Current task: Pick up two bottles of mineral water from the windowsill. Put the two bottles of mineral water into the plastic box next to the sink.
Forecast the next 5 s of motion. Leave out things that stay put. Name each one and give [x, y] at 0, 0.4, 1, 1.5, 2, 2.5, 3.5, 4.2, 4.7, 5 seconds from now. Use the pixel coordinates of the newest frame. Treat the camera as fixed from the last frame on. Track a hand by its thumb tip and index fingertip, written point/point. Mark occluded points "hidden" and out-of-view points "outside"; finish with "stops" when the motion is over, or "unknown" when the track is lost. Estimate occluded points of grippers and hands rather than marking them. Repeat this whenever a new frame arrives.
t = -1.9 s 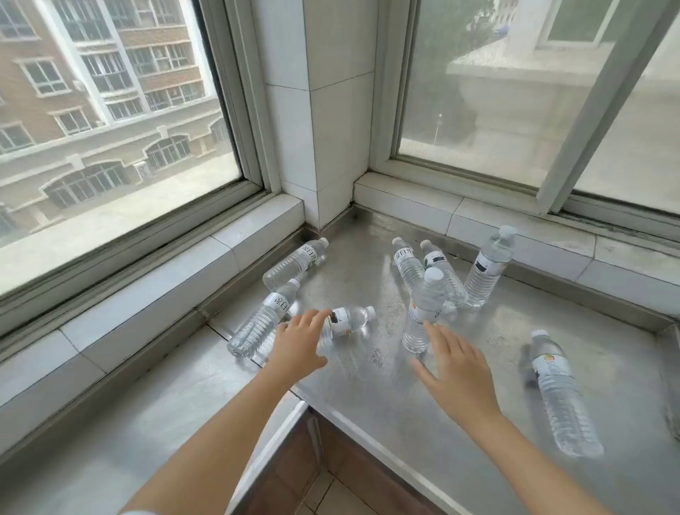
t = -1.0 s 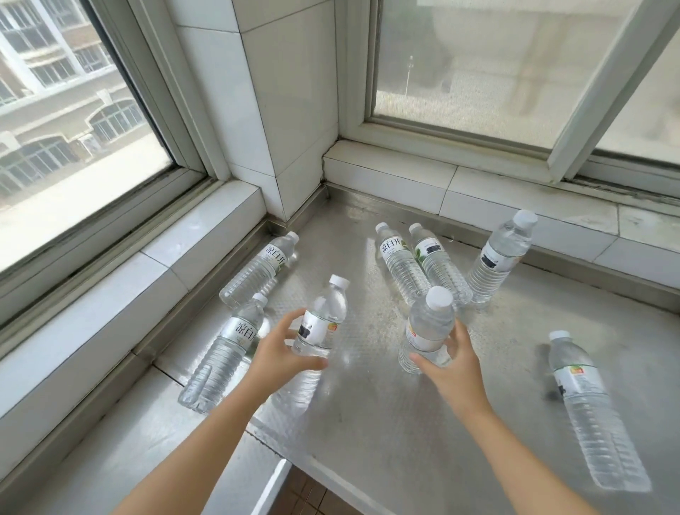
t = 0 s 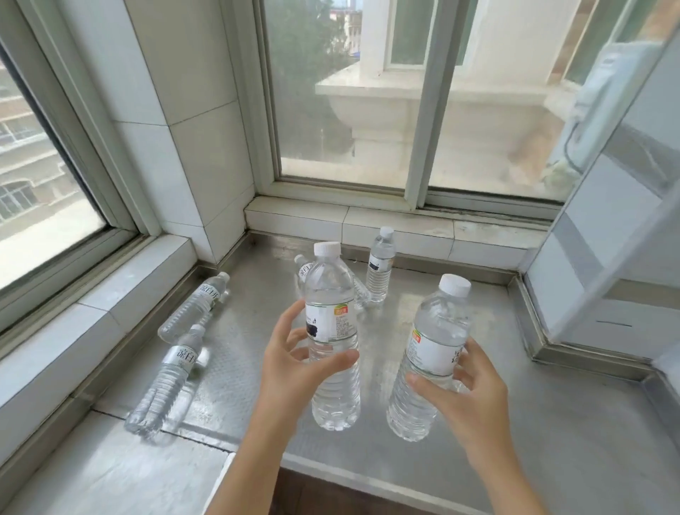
water bottle with black and orange marked label: [333, 338] [388, 435] hidden hidden hidden hidden hidden hidden hidden hidden
water bottle with black and orange marked label: [429, 359] outside hidden hidden hidden hidden hidden hidden hidden hidden
left hand: [358, 360]/[313, 296] [414, 486]/[382, 373] unknown
right hand: [406, 386]/[438, 334] outside/[587, 469] unknown

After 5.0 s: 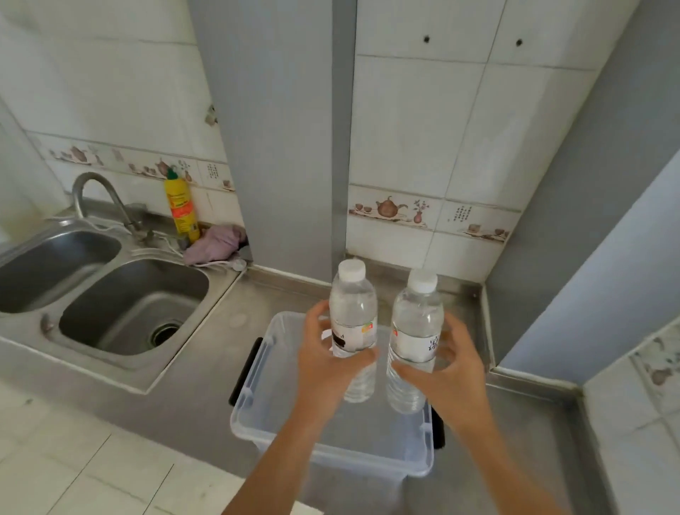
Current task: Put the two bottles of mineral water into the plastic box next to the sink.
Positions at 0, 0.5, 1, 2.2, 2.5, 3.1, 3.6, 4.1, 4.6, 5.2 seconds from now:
water bottle with black and orange marked label: [354, 333] [357, 320] [358, 328] outside hidden hidden hidden hidden hidden hidden
water bottle with black and orange marked label: [414, 342] [395, 326] [391, 327] outside hidden hidden hidden hidden hidden hidden
left hand: [379, 358]/[341, 306] [380, 356]/[355, 318] [378, 365]/[359, 324] unknown
right hand: [392, 369]/[429, 313] [382, 364]/[410, 330] [387, 363]/[413, 332] unknown

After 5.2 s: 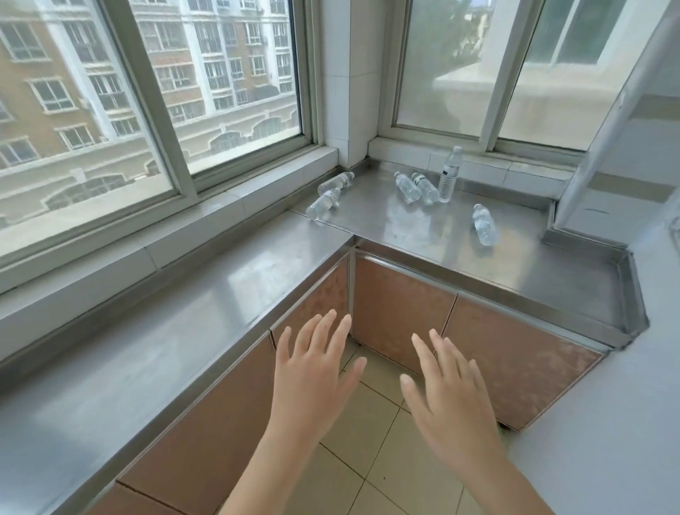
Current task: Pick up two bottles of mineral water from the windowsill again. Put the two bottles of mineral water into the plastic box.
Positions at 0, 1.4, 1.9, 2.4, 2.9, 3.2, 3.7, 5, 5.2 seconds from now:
water bottle with black and orange marked label: [449, 175] [449, 175] [449, 175] [449, 175] [451, 174] [459, 156] [468, 170] [532, 254] [541, 335]
water bottle with black and orange marked label: [484, 225] [484, 225] [484, 225] [485, 225] [484, 202] [491, 189] [513, 176] [533, 314] [528, 429]
left hand: [359, 356]/[343, 323] [463, 207]/[454, 204] [457, 204]/[449, 203] [454, 180]/[440, 163] [459, 180]/[450, 171] [470, 161]/[453, 151] [479, 173]/[466, 163] [522, 263]/[563, 254] [525, 343]/[593, 343]
right hand: [412, 375]/[416, 331] [481, 212]/[492, 205] [475, 219]/[488, 211] [477, 217]/[488, 210] [476, 196]/[495, 187] [482, 184]/[505, 171] [503, 175]/[527, 156] [509, 292]/[582, 289] [498, 386]/[597, 422]

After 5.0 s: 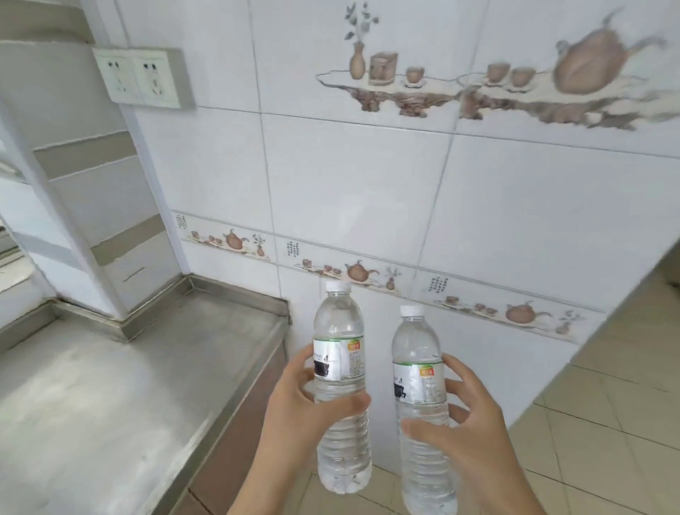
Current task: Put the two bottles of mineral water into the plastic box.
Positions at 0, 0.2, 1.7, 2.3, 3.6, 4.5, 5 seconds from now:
water bottle with black and orange marked label: [341, 387] [490, 415] outside outside outside outside outside
water bottle with black and orange marked label: [422, 410] [579, 455] outside outside outside outside outside
left hand: [367, 406]/[337, 350] [537, 441]/[480, 369] outside outside outside outside outside
right hand: [404, 434]/[434, 357] [564, 481]/[602, 400] outside outside outside outside outside

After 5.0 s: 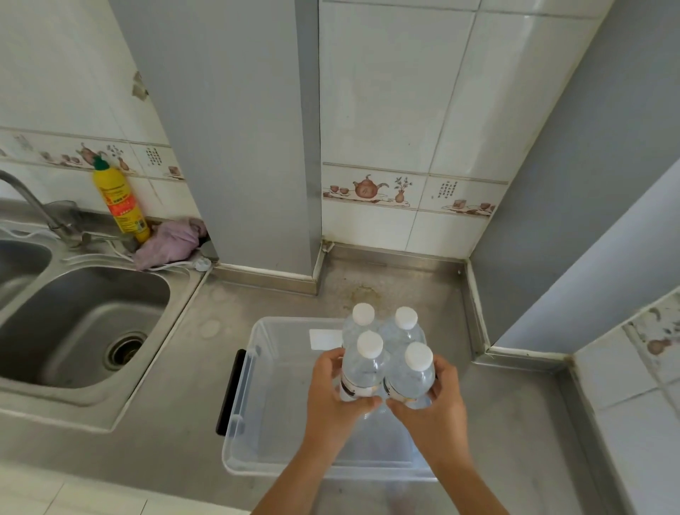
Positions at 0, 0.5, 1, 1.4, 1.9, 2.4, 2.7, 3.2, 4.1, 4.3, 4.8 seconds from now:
water bottle with black and orange marked label: [409, 381] [406, 384] [406, 385] [407, 385] [400, 365] [400, 365] hidden hidden hidden hidden hidden
left hand: [384, 404]/[350, 356] [379, 408]/[351, 363] [380, 410]/[354, 363] [391, 401]/[353, 352] [463, 442]/[461, 402] outside unknown
right hand: [386, 402]/[421, 361] [388, 403]/[417, 366] [385, 409]/[414, 363] [385, 404]/[423, 352] [484, 457]/[499, 420] outside unknown

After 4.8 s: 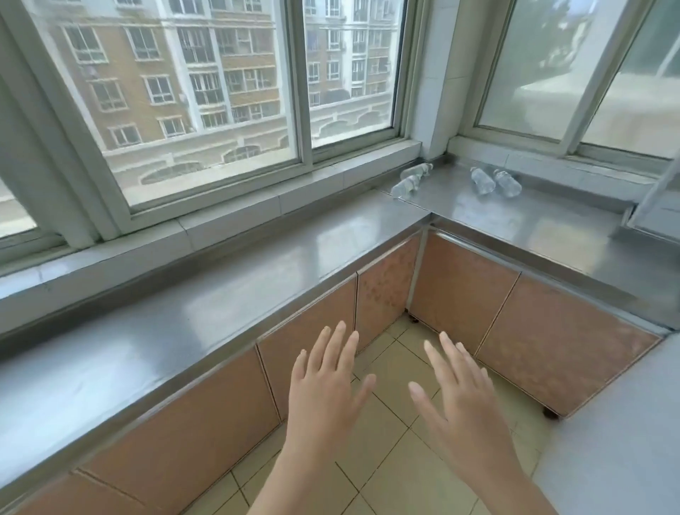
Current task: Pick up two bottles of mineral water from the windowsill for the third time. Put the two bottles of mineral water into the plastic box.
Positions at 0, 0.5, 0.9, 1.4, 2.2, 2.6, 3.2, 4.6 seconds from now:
water bottle with green leaf label: [405, 187] [405, 187] [405, 187] [405, 187] [412, 186] [441, 173] [437, 167] [403, 148]
water bottle with green leaf label: [482, 181] [482, 181] [482, 181] [482, 181] [482, 181] [482, 181] [478, 181] [425, 147]
left hand: [369, 376]/[351, 344] [420, 258]/[408, 243] [440, 202]/[428, 195] [430, 173]/[424, 163] [418, 186]/[411, 176] [449, 171]/[439, 166] [447, 164]/[433, 160] [419, 152]/[401, 131]
right hand: [417, 384]/[427, 340] [451, 250]/[459, 235] [463, 189]/[466, 180] [450, 160]/[455, 158] [453, 163]/[455, 166] [474, 179]/[481, 171] [475, 178]/[482, 174] [434, 154]/[419, 135]

